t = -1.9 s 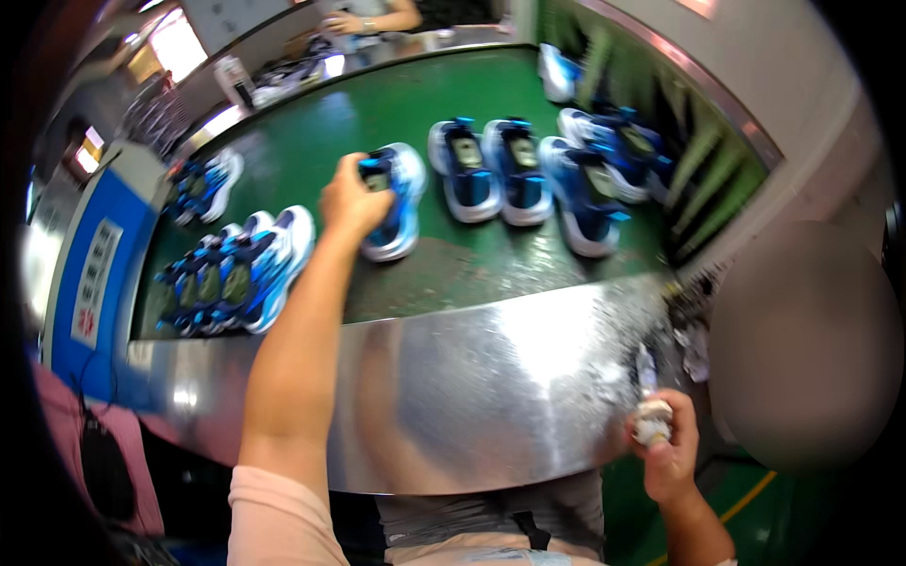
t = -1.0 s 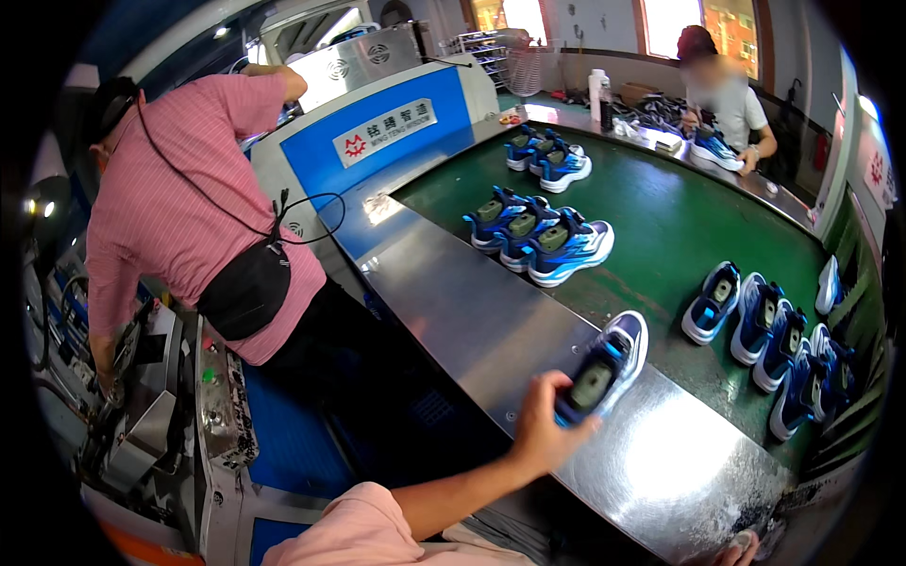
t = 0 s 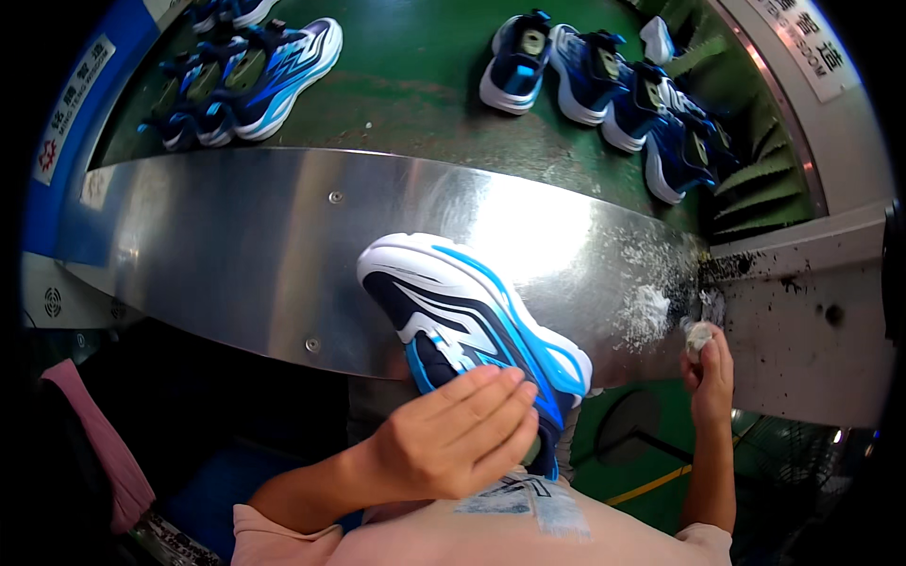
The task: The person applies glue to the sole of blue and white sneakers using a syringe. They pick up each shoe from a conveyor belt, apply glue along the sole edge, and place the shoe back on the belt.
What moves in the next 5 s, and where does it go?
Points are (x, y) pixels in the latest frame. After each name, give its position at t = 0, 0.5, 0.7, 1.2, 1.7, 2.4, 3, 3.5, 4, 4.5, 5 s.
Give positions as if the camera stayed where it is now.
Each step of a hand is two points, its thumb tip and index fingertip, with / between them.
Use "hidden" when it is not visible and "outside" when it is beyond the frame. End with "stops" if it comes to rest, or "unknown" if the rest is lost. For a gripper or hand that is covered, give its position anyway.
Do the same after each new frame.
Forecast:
glue syringe with taped grip: (699, 331) (479, 229) (463, 222) (491, 252) (583, 343) (622, 417) (630, 395) (651, 390) (636, 410) (638, 376) (557, 344)
blue and white sneaker: (478, 328) (483, 329) (488, 329) (482, 326) (462, 321) (489, 340) (568, 319) (610, 345) (603, 367) (600, 314) (458, 379)
left hand: (514, 424)/(529, 414) (515, 450)/(526, 418) (514, 457)/(523, 418) (511, 448)/(518, 416) (507, 428)/(517, 417) (506, 409)/(518, 393) (547, 368)/(578, 306) (592, 333)/(605, 277) (619, 304)/(586, 279) (599, 374)/(629, 319) (473, 440)/(488, 442)
right hand: (719, 338)/(701, 326) (608, 98)/(478, 189) (562, 91)/(454, 187) (643, 147)/(511, 247) (722, 363)/(596, 349) (715, 439)/(626, 417) (691, 420)/(612, 393) (694, 429)/(627, 387) (648, 488)/(626, 412) (681, 378)/(642, 364) (675, 284)/(552, 342)

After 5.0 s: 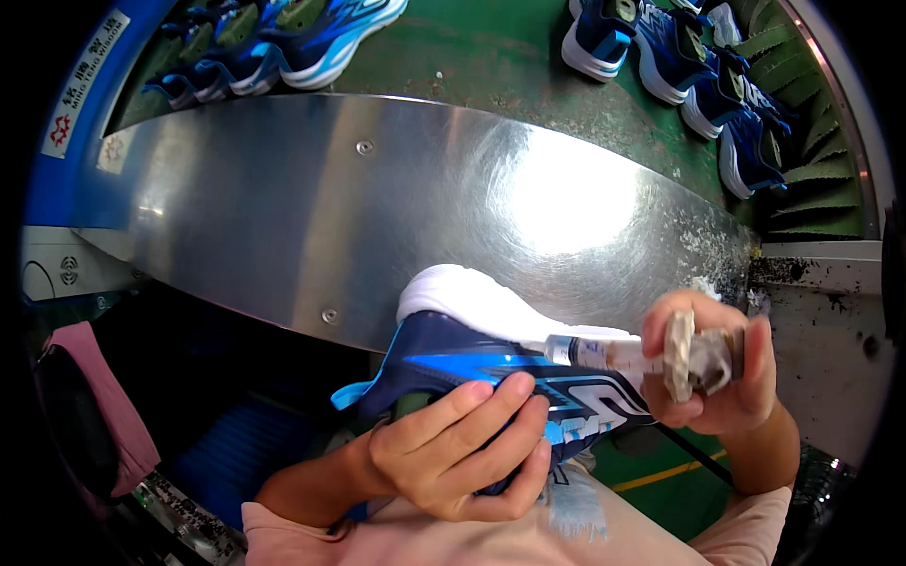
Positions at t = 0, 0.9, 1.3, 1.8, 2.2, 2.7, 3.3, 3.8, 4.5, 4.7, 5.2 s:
glue syringe with taped grip: (634, 354) (699, 449) (697, 442) (681, 418) (772, 367) (726, 323) (762, 353) (749, 331) (579, 230) (532, 223) (482, 243)
blue and white sneaker: (503, 368) (505, 388) (559, 364) (610, 302) (588, 94) (594, 17) stops
blue and white sneaker: (333, 38) (333, 38) (333, 38) (333, 38) (333, 38) (333, 38) (388, 88) (533, 237) (520, 329) (513, 328) (511, 327)
left hand: (513, 443)/(531, 449) (469, 436)/(476, 458) (518, 413)/(551, 392) (573, 326)/(600, 221) (559, 74)/(537, 35) outside (371, 119)/(352, 74) (533, 307)/(607, 227) (563, 460)/(578, 430) (558, 474)/(570, 428) (552, 484)/(568, 433)
right hand: (779, 306)/(623, 346) (776, 471)/(700, 452) (748, 490)/(688, 444) (697, 513)/(676, 427) (785, 439)/(754, 366) (712, 356)/(716, 327) (778, 370)/(758, 348) (772, 344)/(754, 323) (763, 83)/(584, 189) (704, 54)/(506, 191) (641, 57)/(523, 227)

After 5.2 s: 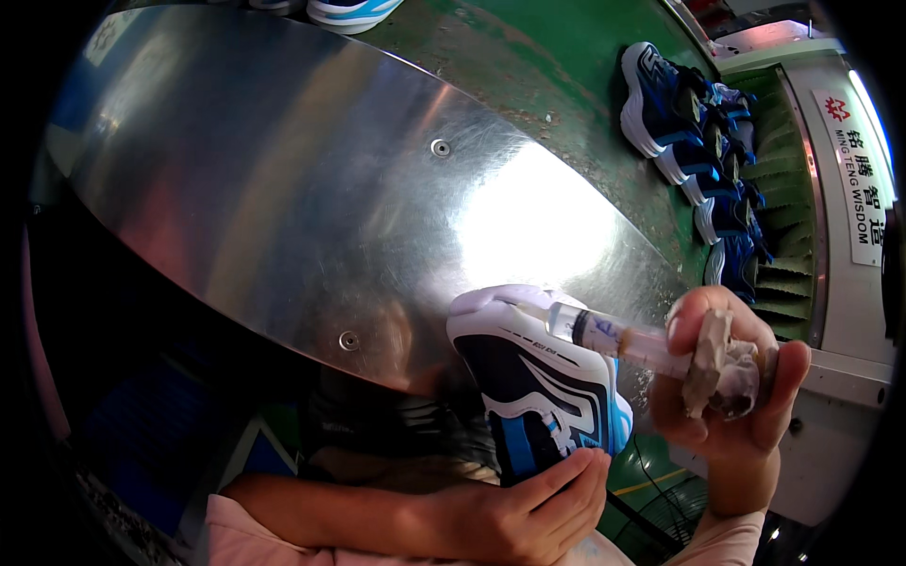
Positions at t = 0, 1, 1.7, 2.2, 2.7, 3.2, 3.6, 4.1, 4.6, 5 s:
glue syringe with taped grip: (648, 348) (652, 471) (637, 464) (650, 453) (665, 454) (633, 481) (646, 434) (664, 409) (666, 460) (667, 485)
blue and white sneaker: (541, 382) (535, 391) (590, 404) (636, 395) (644, 412) (643, 438) (661, 399) (524, 418) (520, 420) (539, 422)
left hand: (573, 523)/(589, 481) (553, 490)/(567, 484) (584, 465)/(603, 447) (617, 435)/(664, 380) (651, 412)/(675, 370) (680, 393)/(662, 393) (643, 459)/(690, 419) (540, 485)/(563, 498) (515, 484)/(538, 503) (512, 464)/(537, 491)
right hand: (832, 333)/(658, 331) (726, 504)/(653, 472) (694, 488)/(636, 464) (680, 483)/(629, 449) (685, 494)/(644, 452) (640, 552)/(615, 486) (669, 439)/(655, 426) (767, 367)/(680, 403) (753, 470)/(668, 457) (729, 506)/(667, 486)

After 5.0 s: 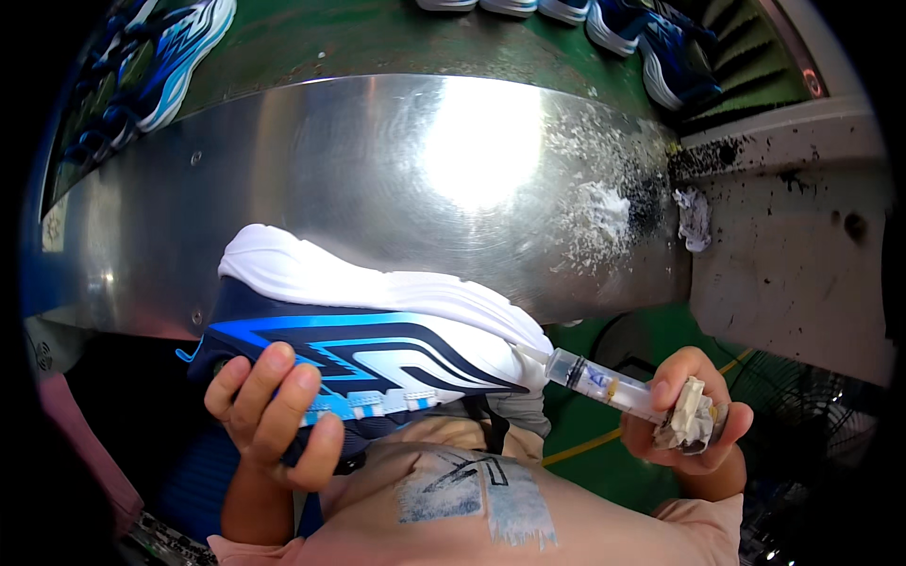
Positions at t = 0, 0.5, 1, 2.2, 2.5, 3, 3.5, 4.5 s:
glue syringe with taped grip: (626, 393) (635, 382) (592, 365) (392, 122) (366, 126) (657, 204) (535, 206) (700, 112)
blue and white sneaker: (365, 340) (396, 311) (435, 255) (429, 314) (418, 309) (448, 308) (436, 308) (402, 220)
left hand: (344, 394)/(329, 421) (362, 360)/(335, 332) (360, 296)/(388, 165) (456, 406)/(477, 407) (433, 421)/(452, 400) (452, 409)/(484, 388) (465, 400)/(482, 383) (334, 226)/(310, 149)
right hand: (771, 416)/(634, 394) (748, 417)/(625, 389) (656, 469)/(595, 385) (368, 197)/(386, 115) (360, 217)/(360, 113) (666, 202)/(658, 193) (735, 87)/(543, 160) (803, 132)/(718, 105)

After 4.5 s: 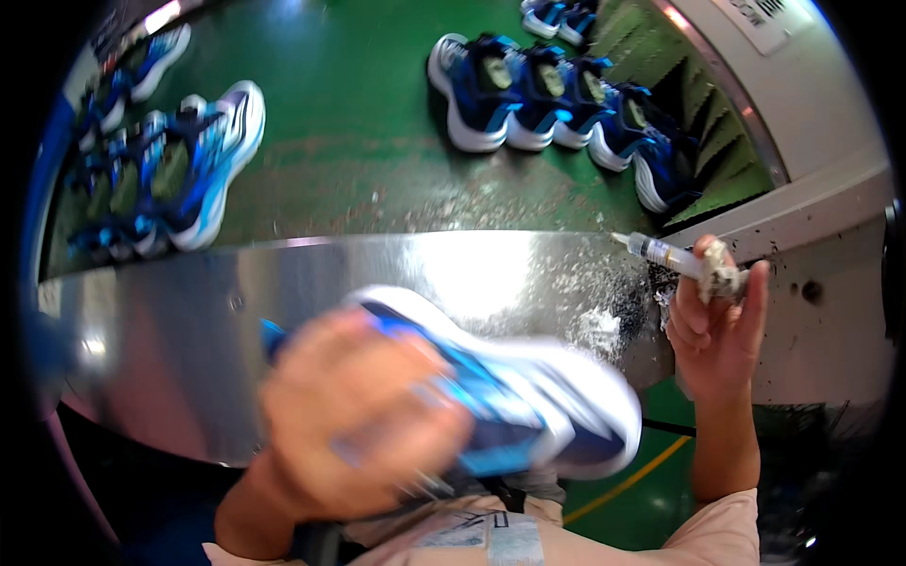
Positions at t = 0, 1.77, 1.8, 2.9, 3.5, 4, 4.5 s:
glue syringe with taped grip: (679, 260) (666, 335) (654, 340) (249, 405) (451, 434) (529, 483) (576, 466)
blue and white sneaker: (474, 389) (431, 118) stops
blue and white sneaker: (212, 167) (372, 409) (369, 413) (374, 436) (352, 434) (365, 444) (396, 445)
left hand: (438, 409)/(441, 381) (439, 488)/(461, 463) (439, 496)/(460, 474) (442, 540)/(441, 514) (441, 530)/(440, 513) (429, 522)/(448, 513) (427, 510)/(443, 496)
right hand: (761, 259)/(695, 254) (672, 340)/(656, 331) (673, 343)/(654, 334) (163, 295)/(248, 377) (615, 447)/(471, 431) (665, 496)/(539, 477) (696, 456)/(581, 462)

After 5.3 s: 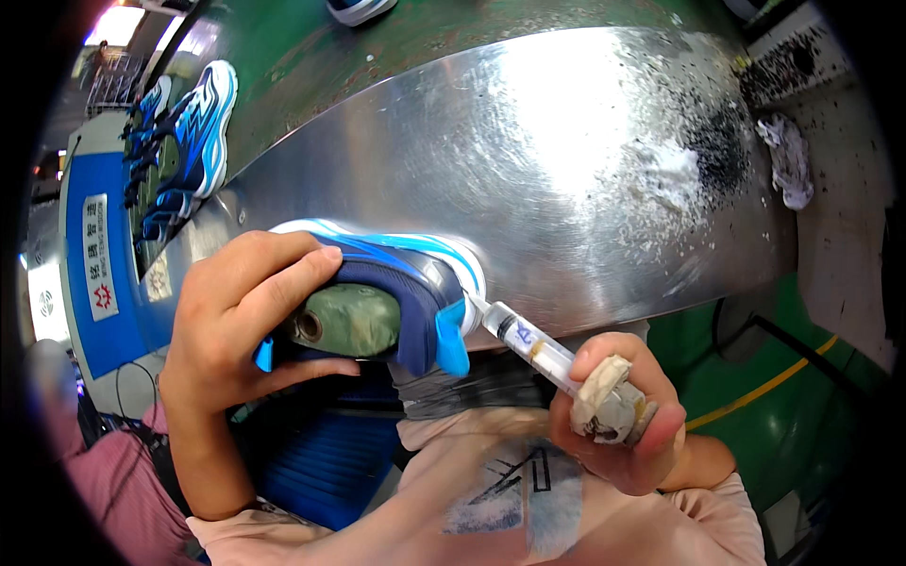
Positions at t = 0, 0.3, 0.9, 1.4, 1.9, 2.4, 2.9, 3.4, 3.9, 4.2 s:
glue syringe with taped grip: (558, 364) (599, 355) (530, 450) (464, 240) (344, 400) (621, 455) (648, 418) (609, 379) (775, 260) (765, 215)
blue and white sneaker: (382, 294) (419, 304) (438, 357) (345, 346) (371, 354) (391, 362) (393, 330) (401, 261) (269, 97) outside
left hand: (347, 356)/(335, 254) (410, 370)/(343, 269) (424, 309)/(345, 234) (378, 401)/(368, 384) (392, 434)/(379, 439) (381, 419)/(353, 428) (360, 377)/(296, 358) (343, 323)/(303, 198) (214, 114)/(225, 68) outside
right hand: (703, 432)/(552, 363) (724, 433)/(575, 351) outside/(529, 439) (575, 149)/(454, 218) (211, 502)/(391, 387) unknown

